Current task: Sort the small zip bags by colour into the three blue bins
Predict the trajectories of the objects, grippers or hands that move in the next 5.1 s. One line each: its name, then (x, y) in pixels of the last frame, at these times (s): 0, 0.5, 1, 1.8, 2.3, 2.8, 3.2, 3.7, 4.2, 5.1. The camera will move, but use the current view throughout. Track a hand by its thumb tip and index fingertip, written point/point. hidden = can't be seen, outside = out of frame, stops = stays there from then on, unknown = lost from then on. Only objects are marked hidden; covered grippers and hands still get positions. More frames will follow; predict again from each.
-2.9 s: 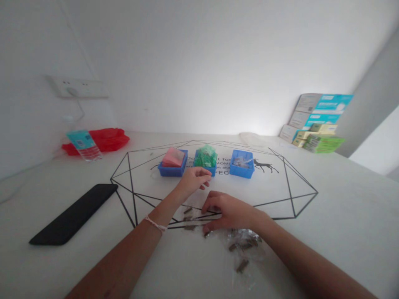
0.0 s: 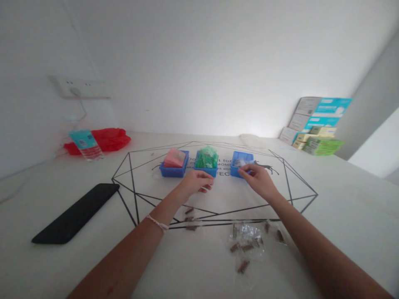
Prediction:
clear zip bag with brown piece: (190, 211) (192, 211) (219, 180) (220, 182) (220, 185) (239, 165) hidden hidden hidden hidden
clear zip bag with brown piece: (190, 219) (190, 219) (190, 219) (190, 219) (190, 219) (190, 219) (191, 218) (214, 184) (217, 184) (230, 173)
right hand: (237, 172)/(237, 174) (202, 219)/(192, 216) (217, 180)/(222, 188) (223, 181)/(224, 180) (224, 183)/(224, 180) (235, 171)/(235, 171) (201, 229)/(189, 220) (216, 184)/(217, 188) (222, 184)/(224, 187) (230, 173)/(230, 171)

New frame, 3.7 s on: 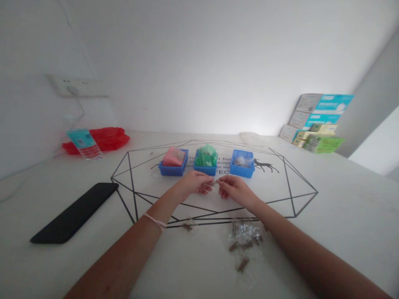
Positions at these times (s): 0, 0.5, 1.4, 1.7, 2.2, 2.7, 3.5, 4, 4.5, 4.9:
clear zip bag with brown piece: (214, 183) (216, 182) (230, 171) (243, 163) hidden hidden hidden hidden hidden hidden
clear zip bag with brown piece: (188, 227) (188, 227) (188, 227) (188, 227) (185, 228) (213, 184) (217, 183) (214, 180) (224, 171) (242, 163)
right hand: (216, 182)/(216, 186) (222, 183)/(224, 185) (230, 171)/(229, 170) (247, 163)/(245, 162) (193, 244)/(185, 234) (218, 180)/(221, 183) (219, 180)/(225, 187) (222, 180)/(219, 179) (228, 174)/(227, 171) (243, 164)/(244, 162)

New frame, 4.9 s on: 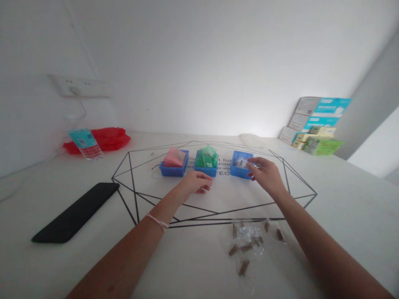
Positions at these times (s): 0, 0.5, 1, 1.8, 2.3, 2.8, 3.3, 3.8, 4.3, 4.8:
clear zip bag with brown piece: (243, 231) (237, 219) (226, 187) (220, 184) (218, 182) (221, 174) (240, 165) hidden hidden hidden
clear zip bag with brown piece: (234, 232) (230, 222) (220, 202) (221, 203) (221, 203) (221, 203) (221, 203) (220, 188) (221, 186) (219, 184)
clear zip bag with brown piece: hidden (241, 224) (229, 208) stops
left hand: (215, 184)/(213, 182) (216, 185)/(213, 183) (225, 187)/(220, 190) (222, 186)/(217, 186) (220, 182)/(215, 184) (219, 181)/(212, 178) (218, 184)/(213, 181) (222, 185)/(217, 189) (220, 189)/(214, 191) (219, 184)/(214, 187)
right hand: (244, 166)/(245, 163) (233, 215)/(235, 213) (225, 179)/(230, 184) (226, 183)/(229, 185) (224, 184)/(224, 182) (229, 175)/(228, 173) (237, 174)/(236, 172) (221, 191)/(226, 188) (223, 186)/(226, 188) (224, 182)/(224, 182)

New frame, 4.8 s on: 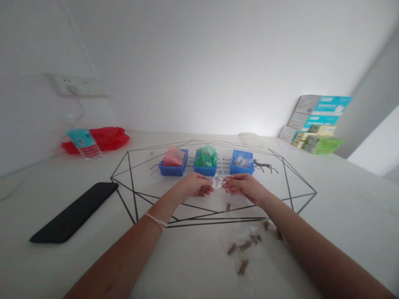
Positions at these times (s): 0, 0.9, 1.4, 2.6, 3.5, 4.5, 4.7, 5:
clear zip bag with brown piece: (218, 183) (242, 164) hidden hidden hidden hidden hidden hidden
clear zip bag with brown piece: (228, 207) (228, 207) (227, 210) (218, 185) (217, 183) (219, 179) (238, 165) (242, 163)
left hand: (218, 183)/(213, 186) (216, 183)/(212, 180) (214, 185)/(213, 183) (217, 187)/(212, 190) (217, 187)/(211, 185) (212, 177)/(211, 176) (211, 178)/(210, 178) (210, 182)/(210, 180)
right hand: (223, 181)/(224, 181) (242, 162)/(243, 161) (230, 215)/(229, 209) (221, 189)/(224, 192) (222, 187)/(224, 187) (225, 179)/(227, 176) (240, 164)/(242, 163) (244, 167)/(243, 166)

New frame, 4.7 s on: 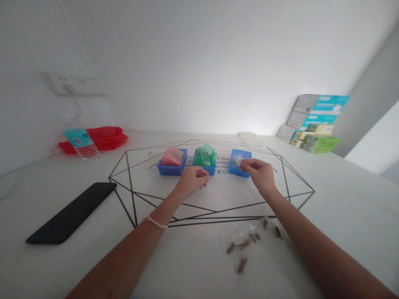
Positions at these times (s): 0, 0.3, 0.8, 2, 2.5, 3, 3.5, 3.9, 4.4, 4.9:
clear zip bag with brown piece: (231, 248) (231, 248) (230, 249) (216, 191) (216, 184) (217, 176) (243, 163) hidden hidden hidden
clear zip bag with brown piece: (244, 244) (244, 244) (244, 244) (244, 244) (244, 244) (244, 244) (244, 244) (243, 246) (218, 204) (216, 201)
clear zip bag with brown piece: (252, 238) (252, 238) (252, 238) (252, 238) (252, 238) (252, 238) (252, 238) (251, 239) (225, 213) (218, 186)
left hand: (209, 177)/(209, 177) (208, 181)/(209, 180) (208, 184)/(209, 182) (218, 194)/(210, 197) (216, 183)/(211, 185) (217, 181)/(210, 179) (215, 183)/(210, 182) (215, 185)/(211, 184) (218, 184)/(213, 187) (221, 188)/(217, 190)
right hand: (239, 163)/(240, 163) (242, 166)/(242, 165) (228, 243)/(226, 235) (220, 190)/(226, 193) (222, 185)/(222, 184) (225, 176)/(225, 174) (245, 163)/(245, 162) (250, 238)/(244, 219) (222, 202)/(229, 206) (222, 178)/(227, 184)

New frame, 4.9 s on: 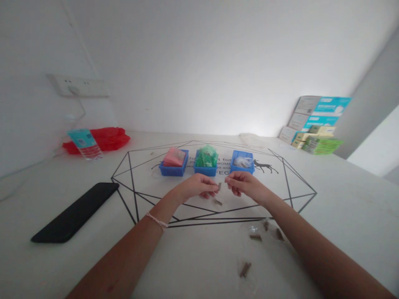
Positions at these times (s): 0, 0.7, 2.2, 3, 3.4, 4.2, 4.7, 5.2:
clear zip bag with brown piece: (218, 202) (218, 202) (218, 197) (219, 183) (219, 178) (247, 164) hidden hidden
clear zip bag with brown piece: (256, 238) (256, 238) (256, 238) (256, 238) (256, 238) (256, 238) (256, 238) (226, 188)
left hand: (222, 189)/(219, 191) (220, 177)/(216, 182) (219, 195)/(218, 191) (220, 182)/(215, 182) (218, 185)/(213, 180) (219, 186)/(214, 185) (219, 187)/(214, 186) (223, 188)/(219, 193)
right hand: (224, 179)/(229, 185) (225, 179)/(224, 180) (222, 192)/(225, 195) (223, 182)/(224, 181) (223, 180)/(225, 177) (246, 168)/(248, 169) (250, 233)/(250, 229) (226, 186)/(231, 189)

